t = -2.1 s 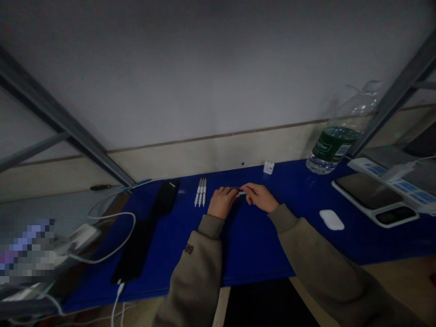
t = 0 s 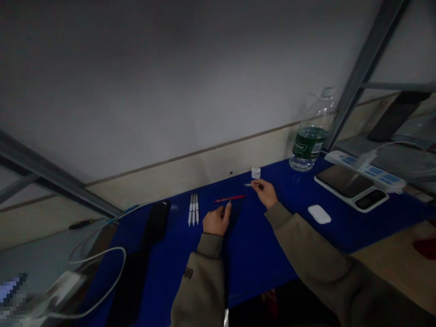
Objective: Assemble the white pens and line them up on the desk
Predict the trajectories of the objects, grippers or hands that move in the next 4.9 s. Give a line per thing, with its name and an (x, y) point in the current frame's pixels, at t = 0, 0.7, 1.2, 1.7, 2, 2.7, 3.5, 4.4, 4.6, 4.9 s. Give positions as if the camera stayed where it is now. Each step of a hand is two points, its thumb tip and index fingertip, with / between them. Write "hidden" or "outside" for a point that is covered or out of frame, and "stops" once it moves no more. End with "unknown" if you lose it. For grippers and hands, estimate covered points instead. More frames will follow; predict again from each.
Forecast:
white pen: (225, 210) hidden hidden hidden hidden (230, 211) (233, 203) (224, 203) stops
left hand: (231, 205)/(226, 216) (230, 205)/(224, 216) (229, 206)/(223, 216) (230, 211)/(227, 210) (230, 210)/(232, 208) (232, 211)/(230, 211) (235, 202)/(232, 203) (227, 202)/(228, 203) stops
right hand: (252, 185)/(251, 184) (256, 186)/(252, 182) (252, 185)/(248, 183) (227, 207)/(223, 209) (231, 202)/(225, 204) (236, 204)/(228, 207) (236, 197)/(230, 199) (240, 194)/(233, 194) stops

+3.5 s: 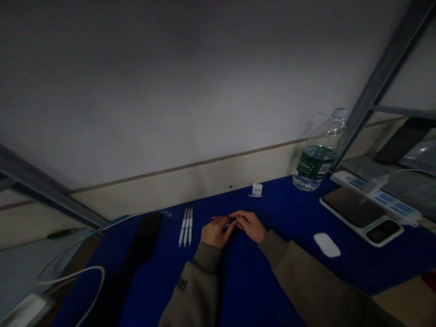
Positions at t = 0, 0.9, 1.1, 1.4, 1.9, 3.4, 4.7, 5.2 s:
white pen: (232, 223) (222, 223) stops
left hand: (234, 223)/(231, 223) (226, 222)/(227, 223) (226, 222)/(227, 222) (223, 221)/(224, 223) (226, 221)/(225, 223) (228, 223)/(227, 226) (225, 220)/(225, 230) (225, 220)/(226, 227)
right hand: (236, 217)/(229, 218) (240, 215)/(233, 213) (240, 214)/(233, 217) (240, 216)/(233, 213) (241, 216)/(234, 215) (242, 213)/(235, 215) (253, 201)/(234, 221) (254, 201)/(234, 219)

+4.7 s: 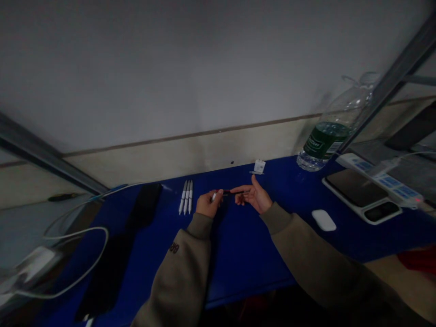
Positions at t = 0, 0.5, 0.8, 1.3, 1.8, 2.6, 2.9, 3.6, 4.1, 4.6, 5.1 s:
white pen: (220, 194) (220, 194) (219, 192) (225, 195) (227, 199) (231, 199) (233, 199) (230, 198) (226, 196) (228, 196) (230, 197)
white pen barrel piece: (255, 173) (255, 173) (255, 173) (255, 173) (255, 173) (255, 173) (255, 174) (244, 184) (241, 186) (241, 186) (236, 193)
left hand: (223, 191)/(223, 201) (224, 192)/(223, 199) (222, 189)/(223, 194) (225, 194)/(228, 195) (230, 199)/(230, 196) (234, 200)/(225, 208) (235, 201)/(226, 210) (233, 199)/(225, 206) (228, 196)/(221, 203) (229, 197)/(221, 203) (231, 200)/(227, 197)
right hand: (253, 175)/(232, 193) (254, 175)/(233, 191) (251, 176)/(234, 191) (244, 185)/(239, 180) (240, 190)/(234, 182) (245, 184)/(241, 179) (254, 181)/(257, 171) (243, 185)/(244, 181) (245, 181)/(242, 182) (246, 181)/(243, 182) (238, 194)/(234, 192)

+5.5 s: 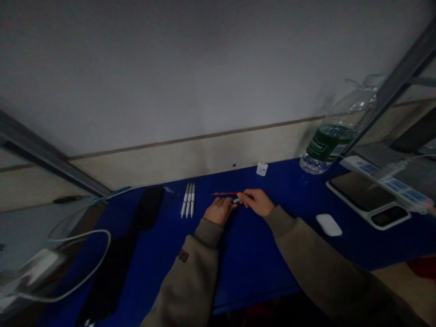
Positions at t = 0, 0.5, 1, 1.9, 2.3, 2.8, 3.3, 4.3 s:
white pen: (234, 201) (235, 203) (234, 201) (236, 202) (238, 199) (236, 197) (216, 185) (201, 193)
left hand: (236, 206)/(232, 202) (237, 206)/(233, 199) (235, 205)/(233, 206) (237, 205)/(235, 205) (237, 205)/(236, 199) (235, 203)/(234, 201) (216, 194)/(214, 195) (203, 198)/(196, 203)
right hand: (239, 195)/(242, 204) (237, 198)/(243, 208) (237, 199)/(239, 205) (237, 199)/(237, 206) (245, 187)/(253, 201) (245, 187)/(241, 190) (252, 181)/(243, 188) (248, 184)/(242, 194)

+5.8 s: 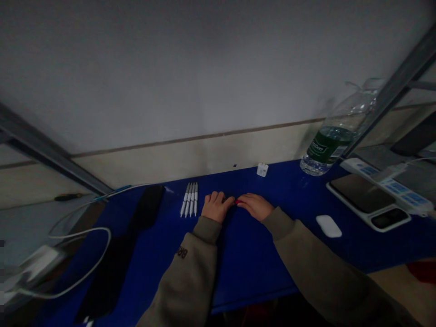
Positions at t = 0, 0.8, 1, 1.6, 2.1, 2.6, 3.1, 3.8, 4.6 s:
red pen barrel piece: hidden hidden hidden hidden hidden hidden (238, 196) (247, 185) (242, 191)
left hand: (232, 203)/(233, 200) (234, 203)/(230, 205) (234, 205)/(231, 203) (231, 202)/(230, 204) (236, 206)/(233, 204) (233, 204)/(232, 201) (230, 201)/(232, 201) (226, 198)/(225, 206) (232, 200)/(223, 211)
right hand: (238, 204)/(236, 205) (239, 195)/(246, 207) (238, 198)/(238, 200) (235, 204)/(230, 196) (238, 197)/(232, 198) (238, 199)/(233, 199) (240, 195)/(240, 192) (254, 182)/(251, 180) (249, 186)/(245, 185)

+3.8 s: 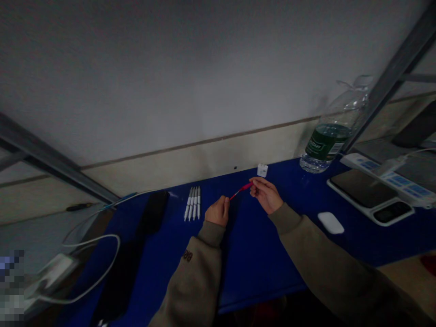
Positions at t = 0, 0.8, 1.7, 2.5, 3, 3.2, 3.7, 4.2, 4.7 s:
red pen barrel piece: (247, 186) (242, 192) (258, 178) stops
right hand: (254, 182)/(251, 181) (249, 187)/(245, 186) (256, 183)/(256, 178) (243, 193)/(238, 195) (251, 182)/(239, 197) stops

